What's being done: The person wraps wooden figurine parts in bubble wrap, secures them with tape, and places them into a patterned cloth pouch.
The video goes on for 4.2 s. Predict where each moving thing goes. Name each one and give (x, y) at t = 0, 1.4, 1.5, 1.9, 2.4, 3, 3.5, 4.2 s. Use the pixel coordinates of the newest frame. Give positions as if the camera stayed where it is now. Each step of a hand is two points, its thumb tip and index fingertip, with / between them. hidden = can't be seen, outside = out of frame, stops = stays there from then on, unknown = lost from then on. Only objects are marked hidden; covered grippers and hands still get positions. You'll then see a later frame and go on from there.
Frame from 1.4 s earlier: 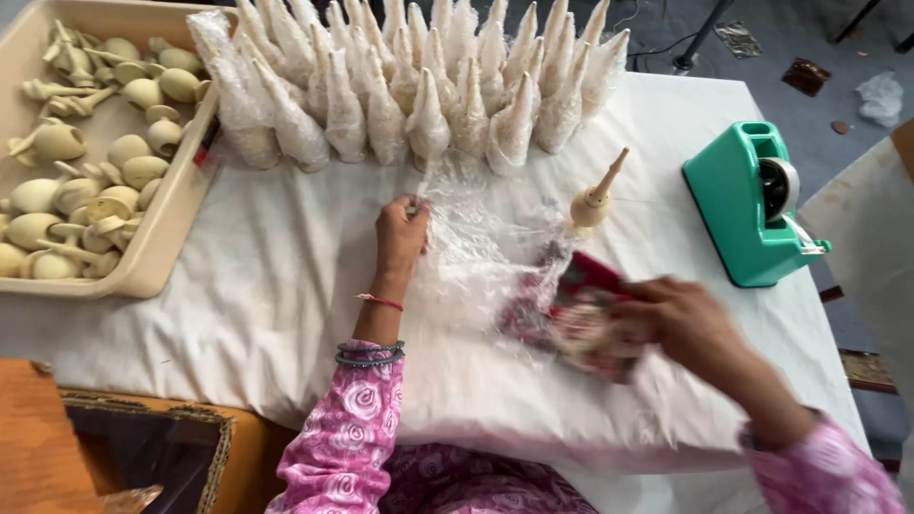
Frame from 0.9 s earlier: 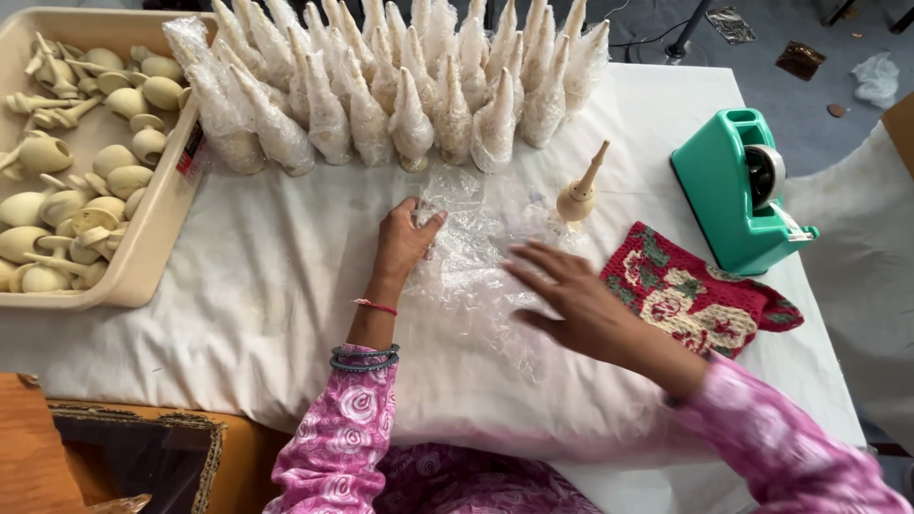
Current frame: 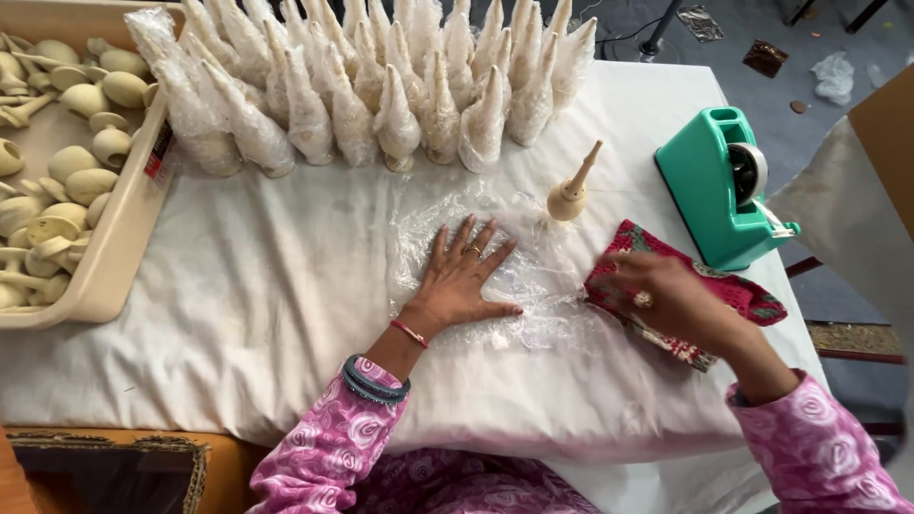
red floral knitted pouch: (693, 300) (669, 295) stops
clear bubble wrap sheet: (500, 271) (476, 272) (476, 272) (476, 272) (476, 272) (488, 270) (488, 274) (496, 262)
pointed wooden figurine: (567, 197) (512, 248) (507, 254) (490, 263) (497, 267) (502, 265) stops
left hand: (521, 316)/(512, 238) (466, 264)/(465, 235) (422, 221)/(430, 209) (505, 266)/(497, 223) (506, 293)/(500, 249) (502, 291)/(503, 244) stops
right hand: (616, 306)/(590, 278) (502, 248)/(501, 221) (495, 262)/(491, 228) (493, 286)/(487, 233) (559, 221)/(573, 198) (552, 189)/(557, 179) (567, 273)/(594, 198) (585, 273)/(589, 241)

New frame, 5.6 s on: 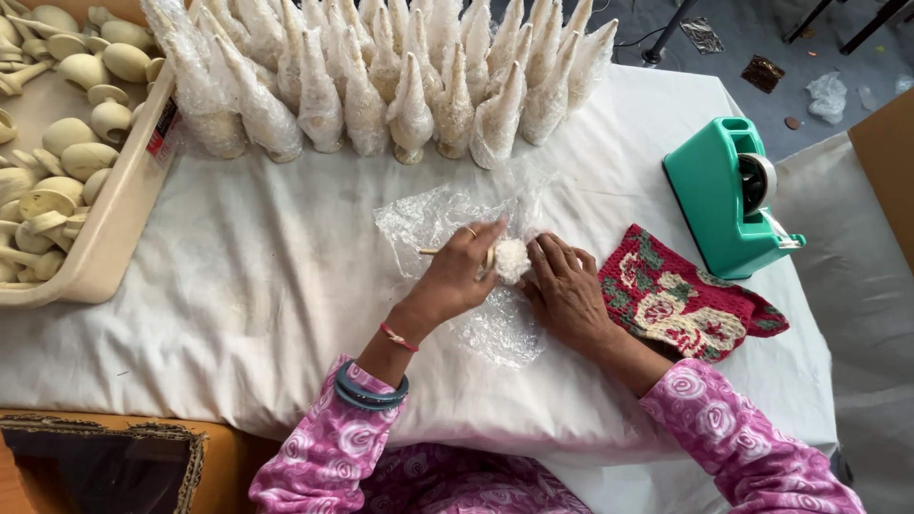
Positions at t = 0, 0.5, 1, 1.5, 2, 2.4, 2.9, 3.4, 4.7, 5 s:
left hand: (496, 271)/(503, 222) (518, 289)/(523, 271) (505, 278)/(518, 269) (498, 273)/(523, 267) (471, 260)/(479, 195) (506, 281)/(500, 275) (481, 289)/(466, 268) (500, 282)/(498, 277) (457, 192)/(437, 166) (475, 191)/(461, 185)
right hand: (524, 283)/(534, 240) (525, 286)/(533, 236) (533, 233)/(540, 212) (530, 236)/(533, 236) (516, 276)/(503, 254) (518, 280)/(502, 251) (508, 283)/(506, 237) (529, 300)/(532, 221) (503, 252)/(495, 216) (498, 254)/(497, 211)

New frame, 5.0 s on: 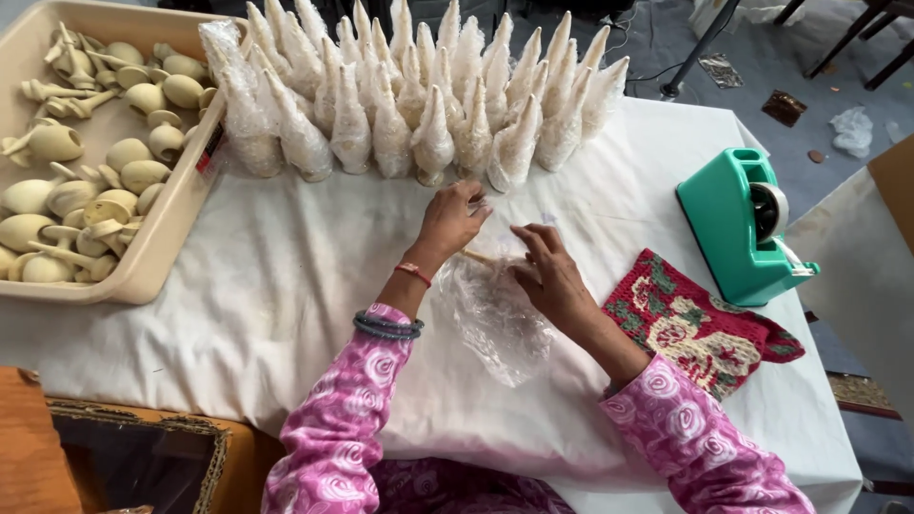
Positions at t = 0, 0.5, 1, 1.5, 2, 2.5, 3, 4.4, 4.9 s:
clear bubble wrap sheet: (496, 297) (493, 302) (495, 303) (503, 306) (500, 307) (497, 307) (482, 300) (486, 273) (472, 262)
pointed wooden figurine: (520, 273) (511, 271) (515, 273) (512, 270) (508, 269) (508, 270) (503, 274) (493, 257) (470, 253)
left hand: (491, 212)/(478, 206) (462, 190)/(451, 165) (477, 245)/(478, 196) (488, 309)/(500, 281) (494, 285)/(492, 259) (484, 290)/(486, 282) (435, 241)/(418, 217) (504, 263)/(512, 242) (481, 256)/(490, 248)
right hand: (513, 271)/(512, 230) (503, 275)/(509, 247) (508, 278)/(495, 263) (510, 273)/(507, 231) (509, 280)/(503, 265) (504, 276)/(497, 258) (501, 293)/(490, 275) (506, 286)/(505, 255) (523, 264)/(515, 236)

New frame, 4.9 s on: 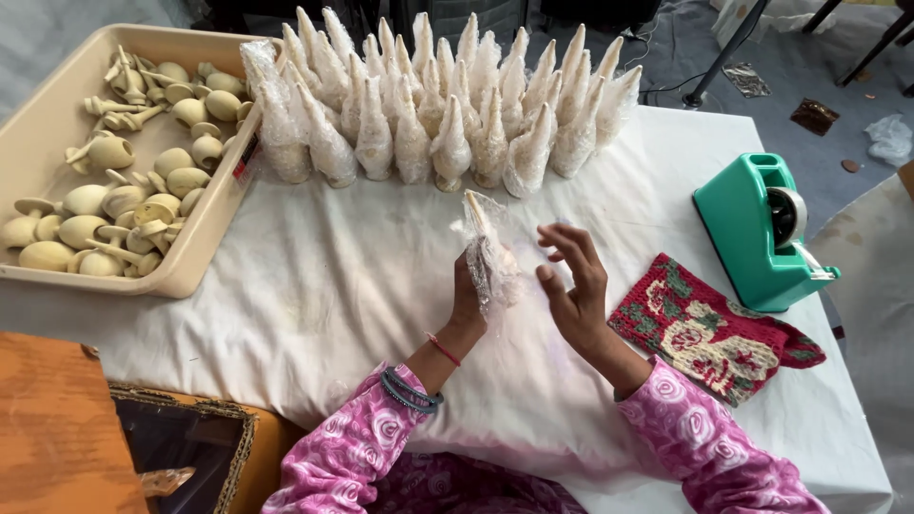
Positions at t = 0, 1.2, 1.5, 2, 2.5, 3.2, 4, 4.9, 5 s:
clear bubble wrap sheet: (491, 264) (511, 259) (513, 259) (507, 260) (512, 274) (507, 264) (494, 257) (491, 255) (483, 255)
left hand: (501, 258)/(510, 251) (528, 255)/(505, 256) (523, 251)/(505, 263) (530, 256)/(499, 269) (519, 257)/(504, 262) (506, 245)/(518, 262) (505, 249)/(510, 256) (488, 236)/(492, 250) (472, 237)/(481, 232)
right hand: (541, 264)/(534, 236) (545, 221)/(537, 209) (551, 214)/(549, 206) (526, 241)/(558, 179) (533, 259)/(534, 246) (524, 260)/(521, 234) (521, 294)/(506, 264) (523, 252)/(519, 244) (533, 243)/(528, 235)

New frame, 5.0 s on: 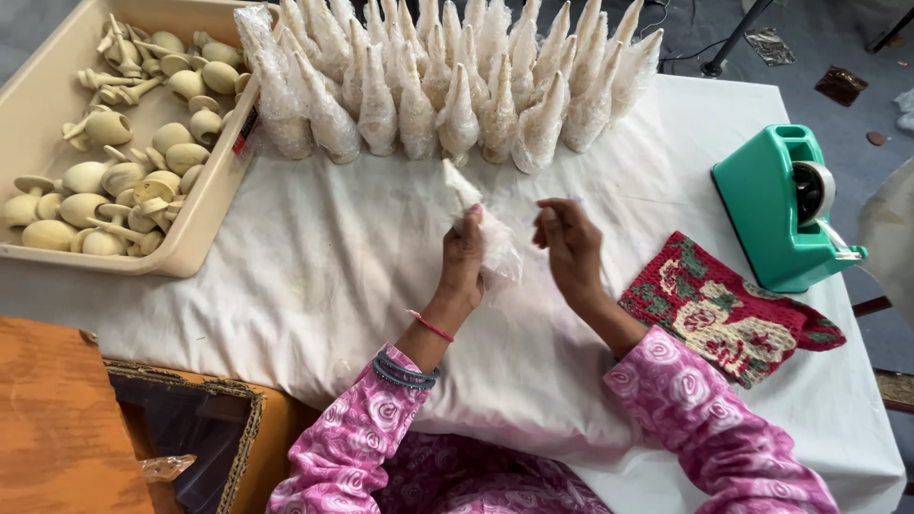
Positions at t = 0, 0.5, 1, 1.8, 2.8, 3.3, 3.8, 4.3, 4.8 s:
clear bubble wrap sheet: (488, 233) (472, 235) (465, 235) (471, 226) (470, 228) (473, 231) (457, 228) stops
pointed wooden figurine: (486, 230) (469, 234) (462, 233) (468, 225) (467, 226) (472, 231) (453, 225) stops
left hand: (477, 214)/(488, 209) (450, 209)/(471, 212) (436, 208)/(457, 207) (440, 205)/(462, 210) (446, 199)/(460, 216) (451, 197)/(474, 198) (426, 194)/(434, 213) (422, 194)/(435, 199) (438, 200)/(451, 197)
right hand: (540, 220)/(536, 213) (481, 287)/(484, 277) (485, 298)/(496, 263) (487, 267)/(489, 263) (502, 207)/(509, 215) (493, 217)/(502, 237) (520, 219)/(527, 225) (490, 250)/(495, 244) (478, 255)/(487, 237)

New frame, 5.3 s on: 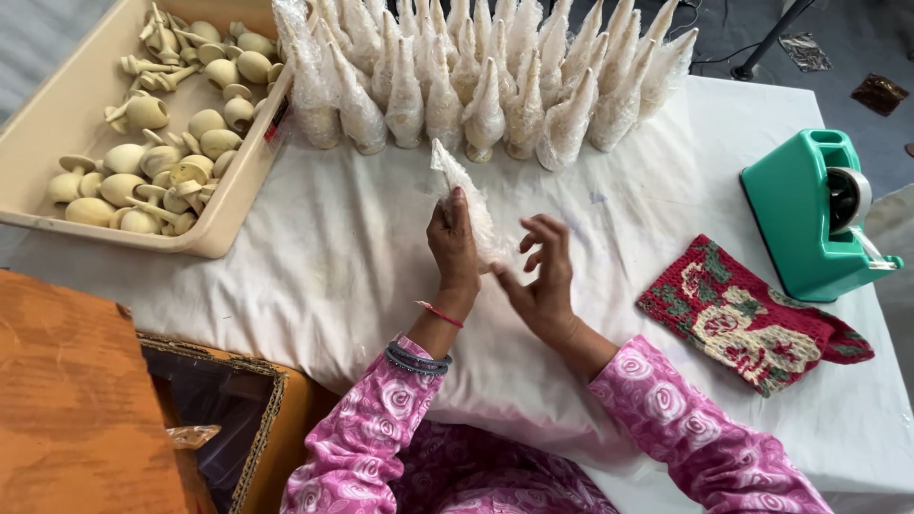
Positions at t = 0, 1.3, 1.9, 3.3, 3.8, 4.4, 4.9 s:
clear bubble wrap sheet: (476, 218) (496, 217) (500, 214) (530, 222) (523, 236) (518, 234) (533, 266)
pointed wooden figurine: (473, 218) (493, 217) (494, 217) (520, 227) (518, 241) (512, 239) (530, 267)
left hand: (456, 192)/(468, 200) (495, 198)/(494, 217) (487, 198)/(493, 212) (522, 230)/(505, 205) (535, 245)/(531, 236) (531, 234)/(517, 233) (539, 253)/(552, 248)
right hand: (501, 257)/(525, 218) (521, 240)/(526, 219) (542, 226)/(539, 223) (520, 227)/(550, 243) (542, 224)/(544, 236) (550, 207)/(556, 211) (569, 206)/(558, 196)

